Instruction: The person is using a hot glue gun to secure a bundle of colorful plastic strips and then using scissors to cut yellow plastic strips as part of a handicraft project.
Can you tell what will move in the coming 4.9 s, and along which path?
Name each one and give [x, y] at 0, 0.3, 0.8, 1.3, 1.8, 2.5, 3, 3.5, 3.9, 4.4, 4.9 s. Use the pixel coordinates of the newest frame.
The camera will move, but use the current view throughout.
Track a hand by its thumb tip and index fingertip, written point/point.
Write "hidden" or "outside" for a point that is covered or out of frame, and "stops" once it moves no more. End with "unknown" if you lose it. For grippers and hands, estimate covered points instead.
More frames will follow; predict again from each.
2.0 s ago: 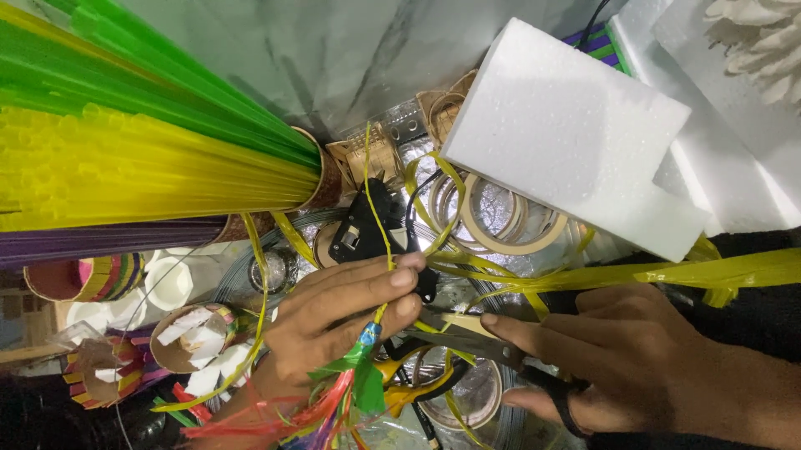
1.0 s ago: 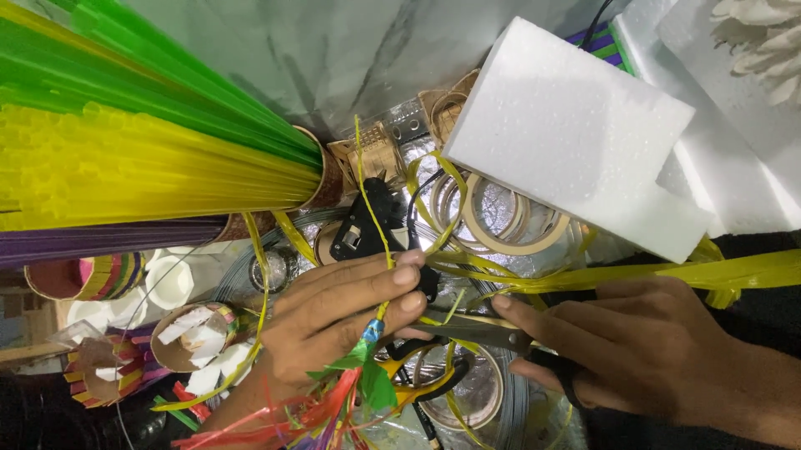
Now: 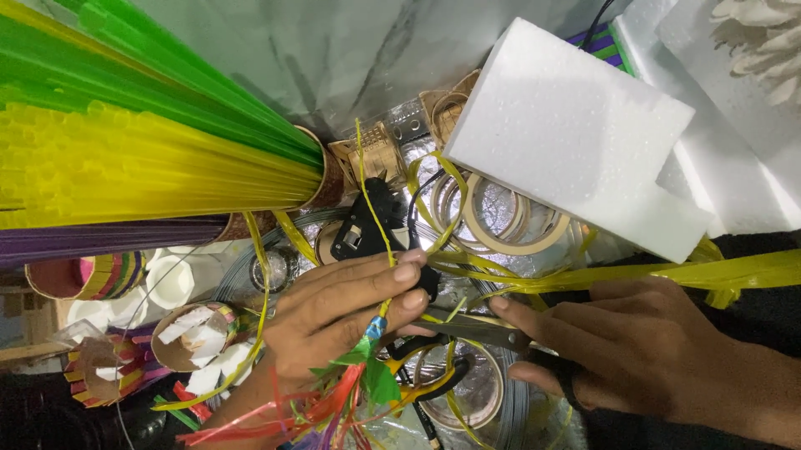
black-handled scissors: [514, 340] [514, 339] [516, 341] [532, 348] [526, 366] [520, 359] [516, 355] stops
colorful plastic strip bundle on a yellow stem: [374, 330] [374, 327] [373, 326] [354, 313] [357, 306] [375, 306] [378, 311] [375, 318] [374, 321] [372, 327] [369, 329]
left hand: [420, 325]/[419, 295] [424, 329]/[421, 291] [412, 325]/[420, 288] [404, 293]/[394, 259] [400, 290]/[397, 256] [420, 292]/[410, 259] [422, 294]/[418, 263] [418, 311]/[421, 280] [417, 310]/[418, 283] [417, 318]/[416, 284] [408, 312]/[412, 288]
right hand: [515, 365]/[499, 304] [513, 364]/[500, 303] [512, 378]/[497, 307] [540, 447]/[507, 330] outside/[546, 405] outside/[511, 359] [512, 432]/[493, 332] [510, 427]/[488, 330] [510, 424]/[489, 330] [509, 413]/[494, 325] [512, 407]/[498, 319]

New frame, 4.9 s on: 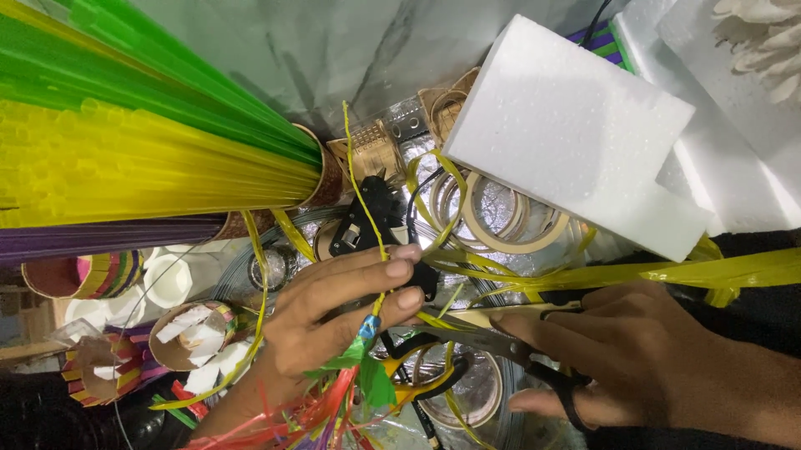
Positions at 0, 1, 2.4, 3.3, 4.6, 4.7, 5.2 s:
colorful plastic strip bundle on a yellow stem: [368, 329] [368, 332] [374, 340] [368, 337] [374, 338] [376, 340] [375, 347]
left hand: [407, 312]/[411, 288] [411, 311]/[410, 288] [418, 316]/[416, 299] [414, 314]/[410, 292] [421, 312]/[415, 295] [424, 314]/[418, 299] [423, 322]/[415, 303]

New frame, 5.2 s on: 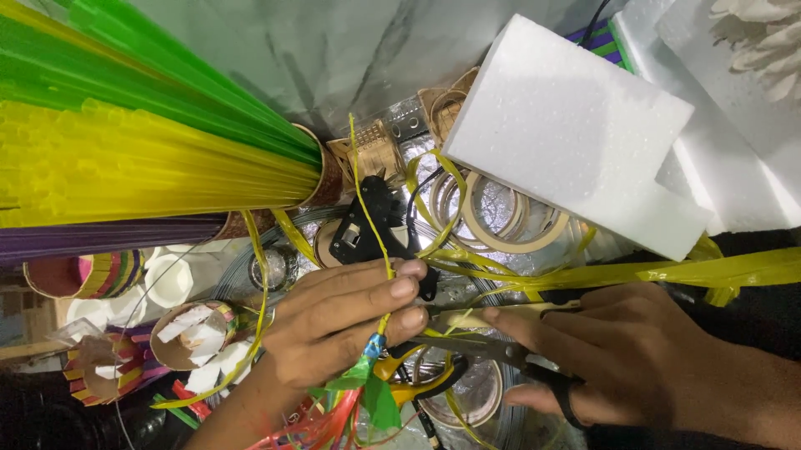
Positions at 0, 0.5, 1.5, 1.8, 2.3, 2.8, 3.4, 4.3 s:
colorful plastic strip bundle on a yellow stem: [374, 346] [372, 342] [372, 341] [372, 337] [351, 329] [348, 338] stops
left hand: [422, 321]/[415, 303] [409, 320]/[414, 301] [416, 315]/[414, 299] [416, 313]/[415, 293] [390, 318]/[400, 288] [397, 320]/[395, 292] [396, 315]/[395, 300] [394, 309]/[394, 296]
right hand: [505, 399]/[493, 316] [506, 375]/[501, 303] [510, 372]/[501, 301] [510, 387]/[501, 305] [510, 406]/[497, 311] [510, 406]/[497, 315] [512, 404]/[496, 314] [514, 392]/[497, 308]

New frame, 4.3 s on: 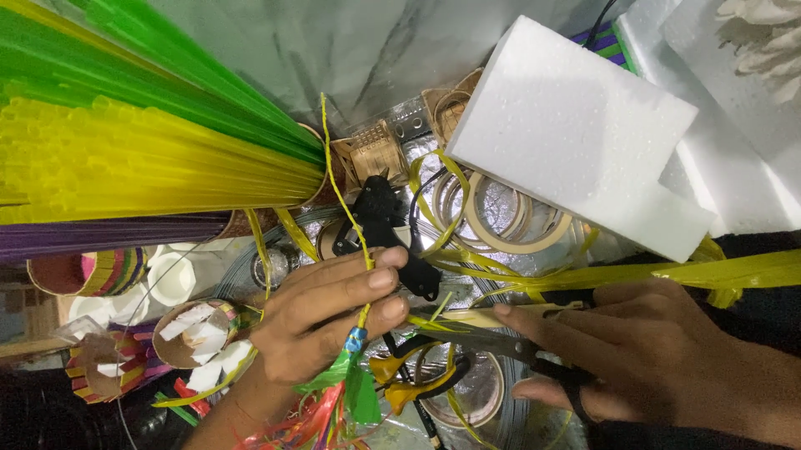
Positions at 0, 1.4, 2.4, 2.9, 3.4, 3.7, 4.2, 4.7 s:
colorful plastic strip bundle on a yellow stem: [355, 340] [360, 342] [365, 309] [372, 309] [371, 316] [372, 320] [372, 336] [369, 336]
short yellow plastic strip: [429, 325] [431, 324] [440, 313] [445, 310] [441, 304] [438, 305] [440, 314] [438, 314]
left hand: [399, 309]/[398, 296] [402, 312]/[402, 297] [399, 303]/[410, 274] [393, 307]/[415, 273] [400, 301]/[411, 277] [402, 305]/[412, 276] [415, 306]/[411, 291] [411, 309]/[409, 289]
right hand: [517, 392]/[501, 308] [519, 382]/[506, 307] [549, 448]/[496, 335] [537, 445]/[479, 328] [518, 377]/[507, 299] [521, 372]/[507, 298] [518, 374]/[504, 300] [517, 360]/[504, 295]

